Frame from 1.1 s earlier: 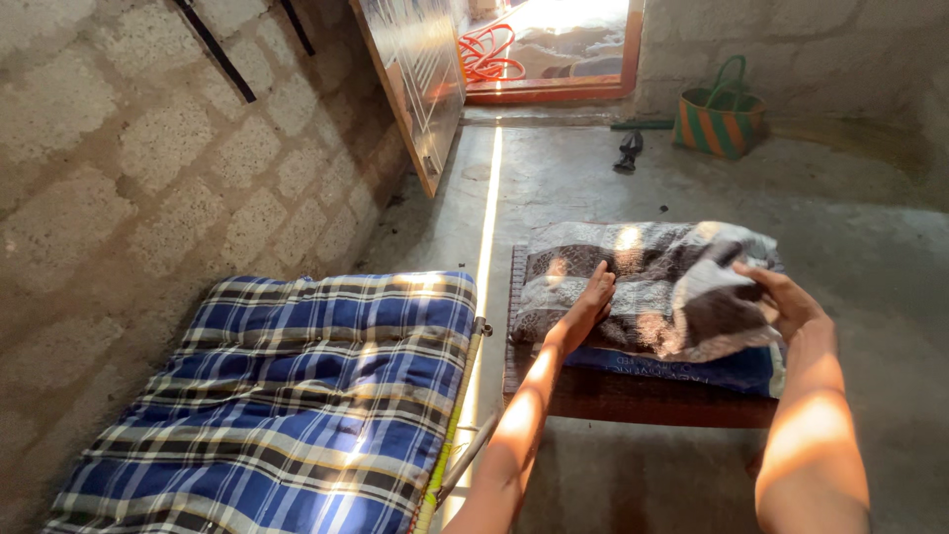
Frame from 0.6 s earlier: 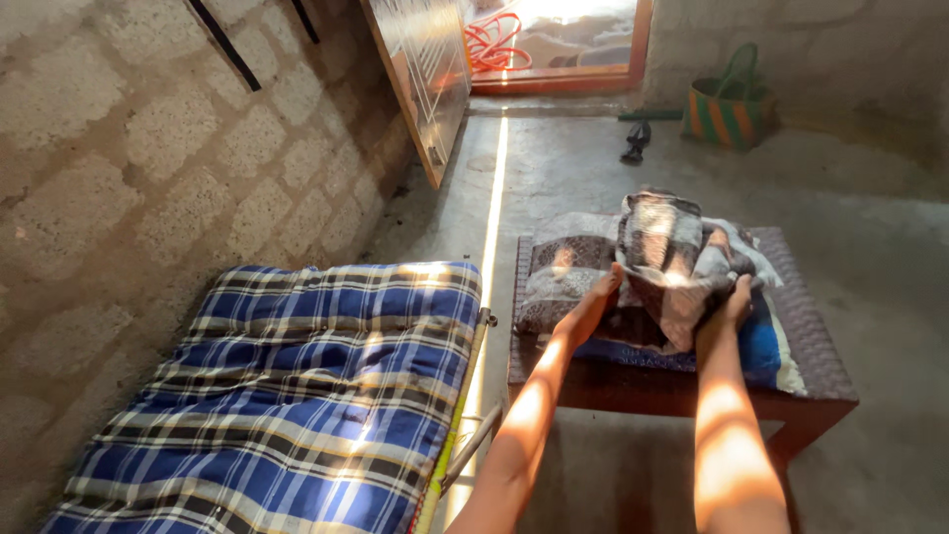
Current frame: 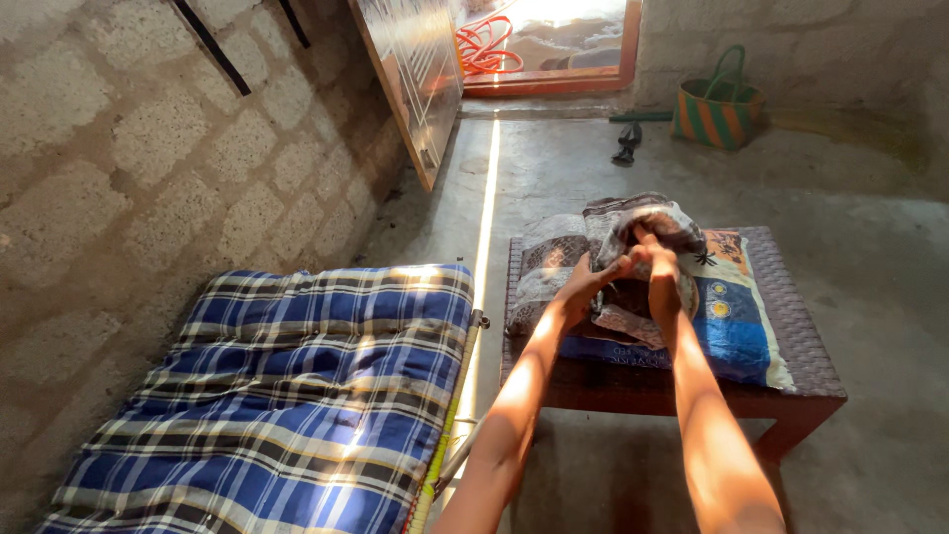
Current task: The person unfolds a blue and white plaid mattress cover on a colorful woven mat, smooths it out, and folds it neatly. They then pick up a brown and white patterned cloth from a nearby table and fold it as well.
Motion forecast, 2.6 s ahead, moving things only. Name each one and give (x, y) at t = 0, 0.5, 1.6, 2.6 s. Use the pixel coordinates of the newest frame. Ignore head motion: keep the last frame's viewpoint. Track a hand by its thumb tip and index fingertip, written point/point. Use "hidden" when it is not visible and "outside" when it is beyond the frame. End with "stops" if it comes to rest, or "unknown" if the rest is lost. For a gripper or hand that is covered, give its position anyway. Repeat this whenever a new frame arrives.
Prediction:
brown and white patterned cloth: (605, 270) (603, 269) (626, 275) (578, 261)
left hand: (625, 263)/(588, 253) (637, 281)/(649, 269) (561, 264)/(544, 230) (509, 228)/(509, 193)
right hand: (645, 242)/(629, 247) (626, 251)/(669, 187) (682, 279)/(667, 228) (608, 212)/(615, 177)

